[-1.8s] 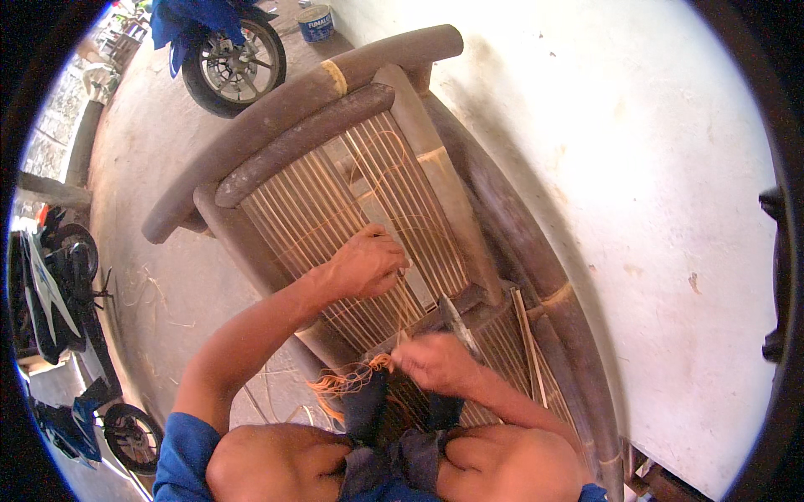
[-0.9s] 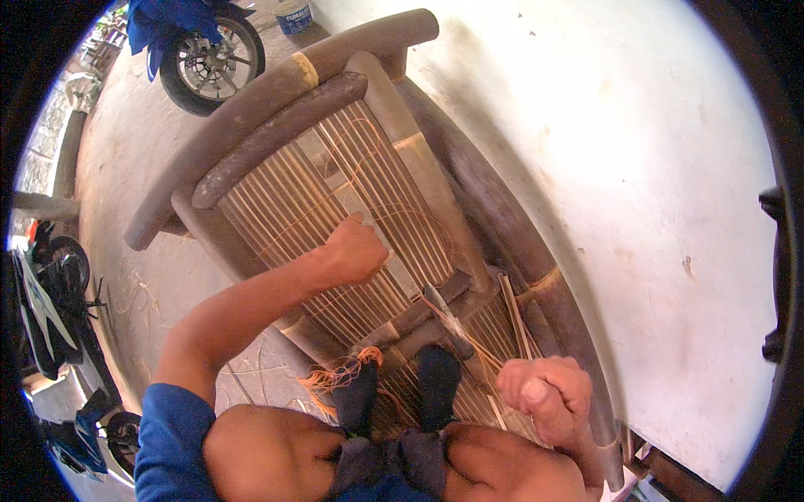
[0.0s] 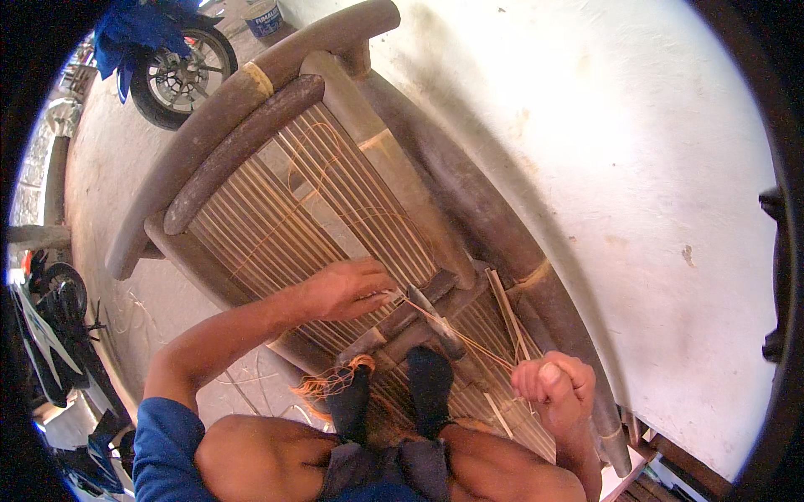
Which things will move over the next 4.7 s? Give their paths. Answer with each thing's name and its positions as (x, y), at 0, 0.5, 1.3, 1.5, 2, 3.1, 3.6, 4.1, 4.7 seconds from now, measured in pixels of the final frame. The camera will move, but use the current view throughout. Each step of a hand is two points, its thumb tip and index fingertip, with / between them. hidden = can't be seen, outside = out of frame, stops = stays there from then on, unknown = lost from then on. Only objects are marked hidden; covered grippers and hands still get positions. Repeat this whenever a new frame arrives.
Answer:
thin orange rattan strand: (471, 343) (476, 346) (465, 325) (463, 305) (405, 232) (391, 256) (380, 267) (374, 270) (402, 322)
left hand: (380, 299)/(382, 287) (350, 276)/(367, 256) (362, 267)/(353, 256) (366, 267)/(356, 258) (376, 249)/(362, 253) (374, 265)/(359, 258) (378, 263)/(376, 255) (365, 269)/(360, 263) (359, 262)/(358, 259)
right hand: (544, 363)/(537, 396) (560, 358)/(548, 392) (592, 335)/(573, 375) (610, 296)/(586, 337) (388, 285)/(392, 273) (391, 281)/(407, 282) (383, 259)/(374, 268) (372, 273)/(375, 275) (401, 364)/(406, 369)

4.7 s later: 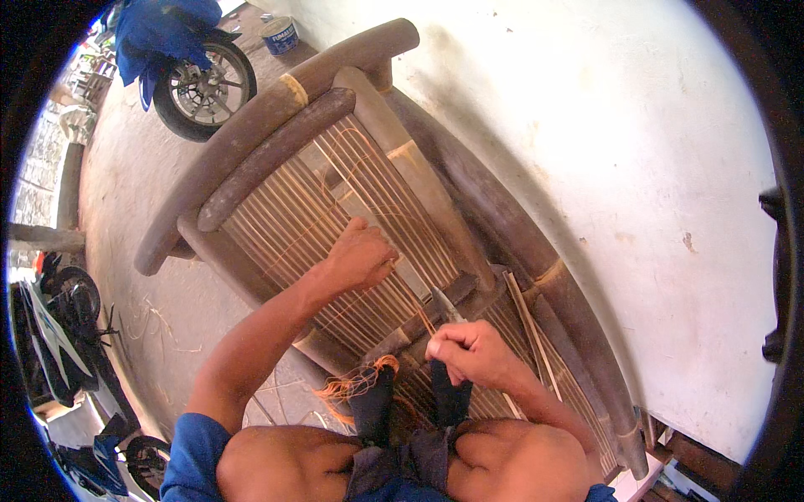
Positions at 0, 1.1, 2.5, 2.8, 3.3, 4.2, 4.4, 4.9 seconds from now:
thin orange rattan strand: (426, 321) (463, 316) (357, 300) stops
thin orange rattan strand: (349, 172) hidden (381, 210) (413, 194) (381, 235) (353, 187) (350, 199) (352, 206)
left hand: (384, 266)/(383, 263) (419, 295)/(407, 287) (353, 220)/(355, 203) (329, 194)/(329, 182) (342, 197)/(326, 193) (356, 160)/(334, 194) (362, 180)/(323, 194) (361, 188)/(332, 200)
right hand: (428, 356)/(432, 363) (498, 328)/(508, 353) (422, 200)/(398, 215) (522, 165)/(489, 199) (396, 256)/(391, 271) (350, 226)/(345, 218) (336, 198)/(330, 211) (336, 205)/(329, 218)

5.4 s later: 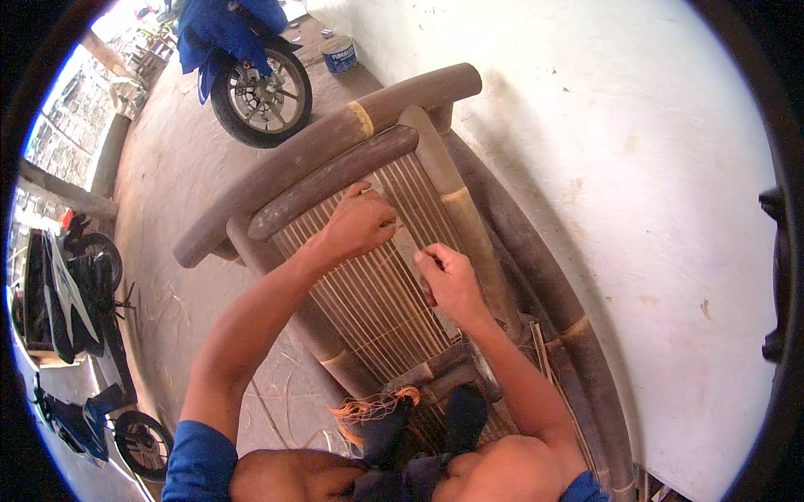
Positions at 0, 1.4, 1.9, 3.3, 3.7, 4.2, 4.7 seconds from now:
thin orange rattan strand: (410, 245) (401, 290) (416, 323) (372, 255) (389, 283) (409, 284) (409, 284)
narrow bamboo slat: hidden hidden hidden hidden hidden (428, 255) (417, 268)
left hand: (394, 231)/(385, 226) (378, 253)/(374, 247) (442, 430)/(438, 418) (398, 263)/(403, 248) (407, 281)/(414, 262) (384, 225)/(405, 202) (387, 226)/(389, 215)
right hand: (418, 255)/(418, 263) (407, 324)/(411, 321) (411, 250)/(399, 268) (369, 242)/(389, 258) (385, 267)/(403, 282) (454, 316)/(453, 313) (447, 325)/(450, 318)

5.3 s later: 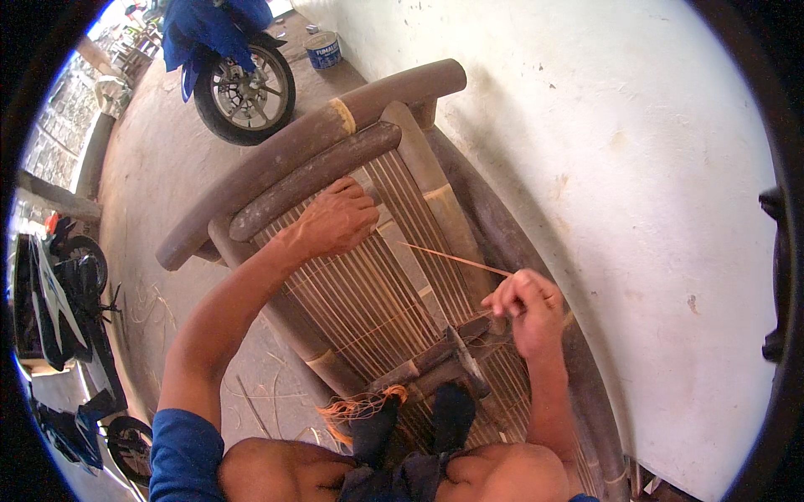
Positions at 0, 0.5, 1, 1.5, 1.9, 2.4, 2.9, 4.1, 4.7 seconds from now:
thin orange rattan strand: (460, 260) (401, 191) (389, 230) (387, 237) (401, 253) (386, 233) (386, 228) (392, 276) (371, 264)
left hand: (368, 232)/(367, 221) (383, 203)/(370, 209) (399, 222)/(368, 222) (388, 230)/(373, 229) (380, 231)/(369, 223) (384, 231)/(379, 227) (372, 229)/(373, 228) (374, 234)/(367, 228) (373, 236)/(376, 218)
right hand: (521, 272)/(510, 306) (426, 254)/(426, 249) (378, 217)/(372, 227) (378, 237)/(376, 249) (413, 274)/(423, 271) (383, 238)/(378, 247) (389, 234)/(395, 234) (399, 306)/(401, 302) (365, 283)/(385, 292)

